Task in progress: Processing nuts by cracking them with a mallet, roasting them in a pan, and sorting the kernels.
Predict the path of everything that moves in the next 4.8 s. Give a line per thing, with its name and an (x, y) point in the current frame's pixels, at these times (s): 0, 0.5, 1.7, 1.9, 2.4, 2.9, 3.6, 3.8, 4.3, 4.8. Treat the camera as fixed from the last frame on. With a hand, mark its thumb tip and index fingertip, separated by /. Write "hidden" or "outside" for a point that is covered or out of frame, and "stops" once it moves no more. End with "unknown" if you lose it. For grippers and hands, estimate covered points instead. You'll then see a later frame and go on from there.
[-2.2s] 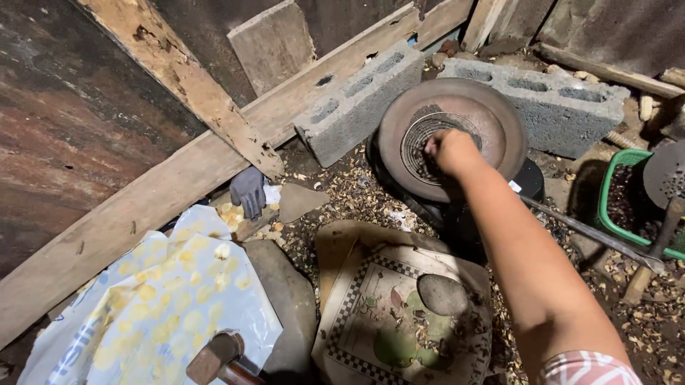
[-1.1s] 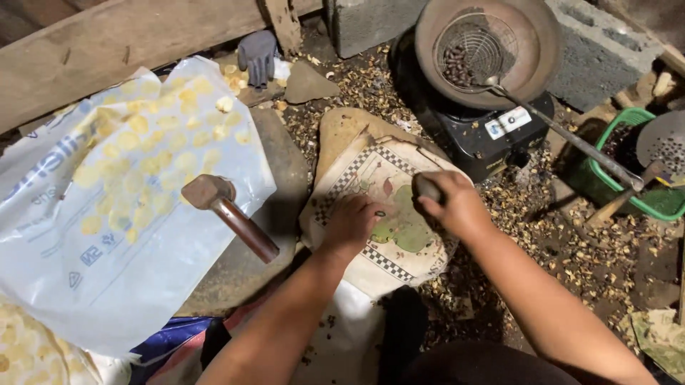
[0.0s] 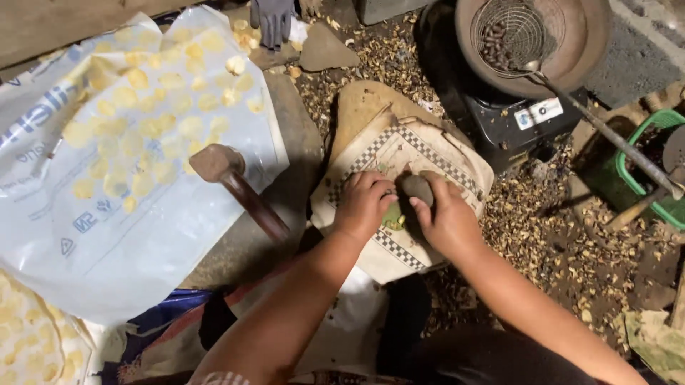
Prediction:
round grey stone: (416, 190) (412, 188) (404, 206) (395, 194) (394, 198) (397, 184) (390, 183) (368, 187) (378, 194) (441, 188)
left hand: (392, 200)/(391, 190) (382, 196)/(382, 187) (384, 200)/(378, 197) (383, 202)/(383, 185) (377, 200)/(373, 192) (365, 198)/(372, 187) (378, 226)/(346, 181) (378, 228)/(348, 181) (380, 229)/(364, 188) (392, 196)/(395, 182)
right hand: (410, 204)/(420, 178) (411, 201)/(417, 180) (409, 217)/(411, 193) (401, 212)/(402, 185) (400, 212)/(401, 185) (396, 197)/(402, 173) (396, 201)/(395, 173) (376, 204)/(376, 177) (381, 212)/(388, 185) (438, 202)/(452, 180)

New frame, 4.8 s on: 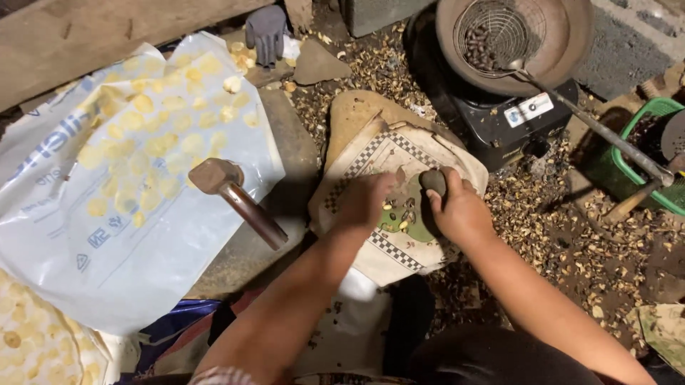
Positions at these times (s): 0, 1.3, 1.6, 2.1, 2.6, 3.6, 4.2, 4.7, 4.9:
round grey stone: (433, 183) (459, 188) (447, 185) (427, 190) (459, 187) stops
handful of roasted nuts: (399, 215) (405, 213) (409, 213) (397, 212) (397, 212) (397, 212) (354, 212) (346, 208) (242, 196)
left hand: (386, 194)/(388, 179) (412, 203)/(409, 199) (411, 196)/(406, 188) (375, 212)/(373, 205) (369, 199)/(366, 201) (366, 203)/(373, 192) (343, 196)/(352, 192) (353, 183)/(360, 192) (288, 155)/(296, 165)
right hand: (429, 196)/(442, 174) (453, 198)/(467, 177) (443, 197)/(455, 175) (425, 203)/(432, 176) (434, 204)/(429, 196) (413, 220)/(408, 214) (363, 202)/(374, 199) (422, 177)/(416, 168) (441, 181)/(432, 165)

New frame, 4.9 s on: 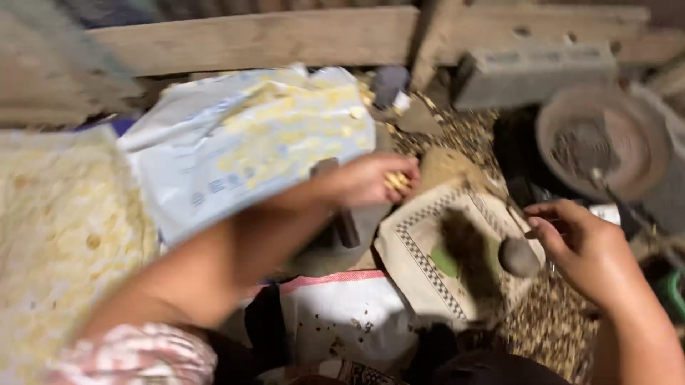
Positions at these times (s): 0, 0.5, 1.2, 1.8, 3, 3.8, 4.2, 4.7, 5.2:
square-headed metal mallet: (336, 203) (319, 185) (312, 157) (317, 166) (281, 180) (267, 172) (255, 175) (257, 192) (242, 188)
handful of roasted nuts: (398, 182) (313, 191) (253, 197) hidden hidden (243, 197) (256, 195) hidden hidden
left hand: (411, 168)/(413, 177) (253, 180)/(258, 177) (303, 179)/(296, 180) (265, 187)/(268, 182) (256, 196)/(259, 190) (240, 197)/(236, 184) (251, 195)/(245, 192) (237, 207)/(231, 193) (225, 203)/(221, 199)
right hand: (535, 228)/(528, 214) (320, 202)/(341, 197) (326, 172)/(335, 182) (321, 184)/(345, 183) (290, 197)/(312, 196) (281, 189)/(304, 188) (273, 192)/(293, 192) (268, 205)/(288, 199) (258, 203)/(281, 198)

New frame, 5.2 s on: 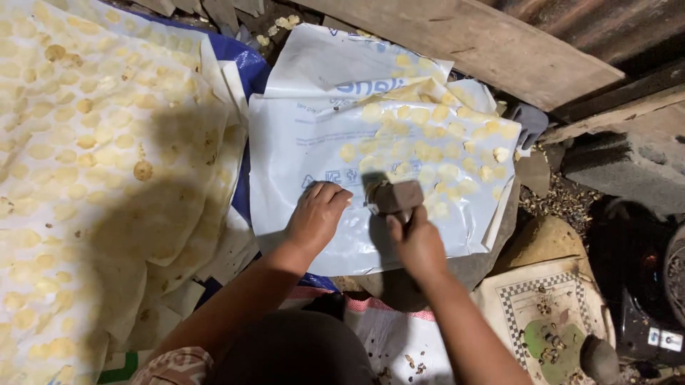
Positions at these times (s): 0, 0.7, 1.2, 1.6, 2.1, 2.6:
square-headed metal mallet: (397, 204) (379, 212) (374, 210) (401, 184) (392, 169) (354, 188)
left hand: (350, 201)/(349, 195) (331, 207)/(333, 195) (324, 201)/(332, 194) (338, 188)/(334, 164) (336, 207)/(335, 194) (311, 191)/(312, 171)
right hand: (390, 220)/(411, 222) (372, 231)/(395, 229) (368, 225)/(389, 219) (378, 203)/(392, 205) (377, 193)/(403, 199) (356, 216)/(374, 207)

